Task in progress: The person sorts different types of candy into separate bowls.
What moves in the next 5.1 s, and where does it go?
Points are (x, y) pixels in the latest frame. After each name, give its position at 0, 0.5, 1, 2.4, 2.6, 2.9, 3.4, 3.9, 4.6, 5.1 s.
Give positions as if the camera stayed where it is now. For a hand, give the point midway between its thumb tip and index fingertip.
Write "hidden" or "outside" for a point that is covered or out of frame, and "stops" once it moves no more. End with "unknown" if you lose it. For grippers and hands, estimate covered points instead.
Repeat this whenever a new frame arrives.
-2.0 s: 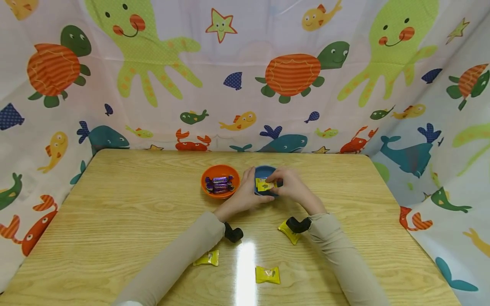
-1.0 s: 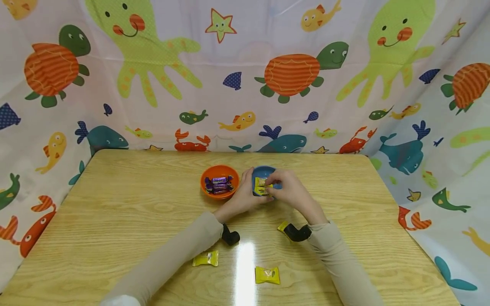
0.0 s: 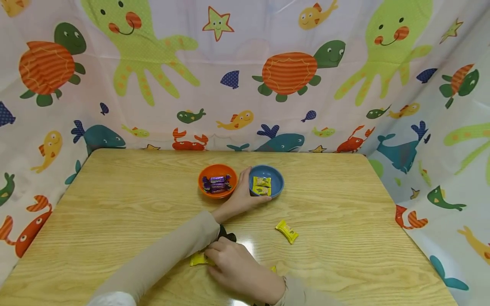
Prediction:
yellow wrapped candy: (202, 258) (203, 264) (205, 274) (255, 188) (260, 173) (262, 177) (261, 182) stops
right hand: (210, 258) (208, 260) (216, 271) (257, 190) (262, 175) (264, 176) (264, 182) (265, 181) (285, 200) (286, 230)

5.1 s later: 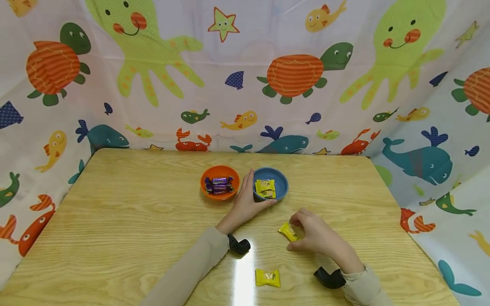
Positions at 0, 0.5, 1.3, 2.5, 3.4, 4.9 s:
yellow wrapped candy: (289, 233) (289, 231) (287, 200) (264, 187) stops
right hand: (289, 233) (290, 232) (288, 202) (268, 193) (272, 216) (264, 275)

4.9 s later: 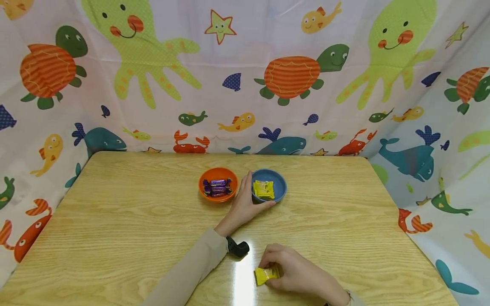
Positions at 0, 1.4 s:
yellow wrapped candy: (266, 275) (268, 180)
right hand: (264, 275) (268, 180)

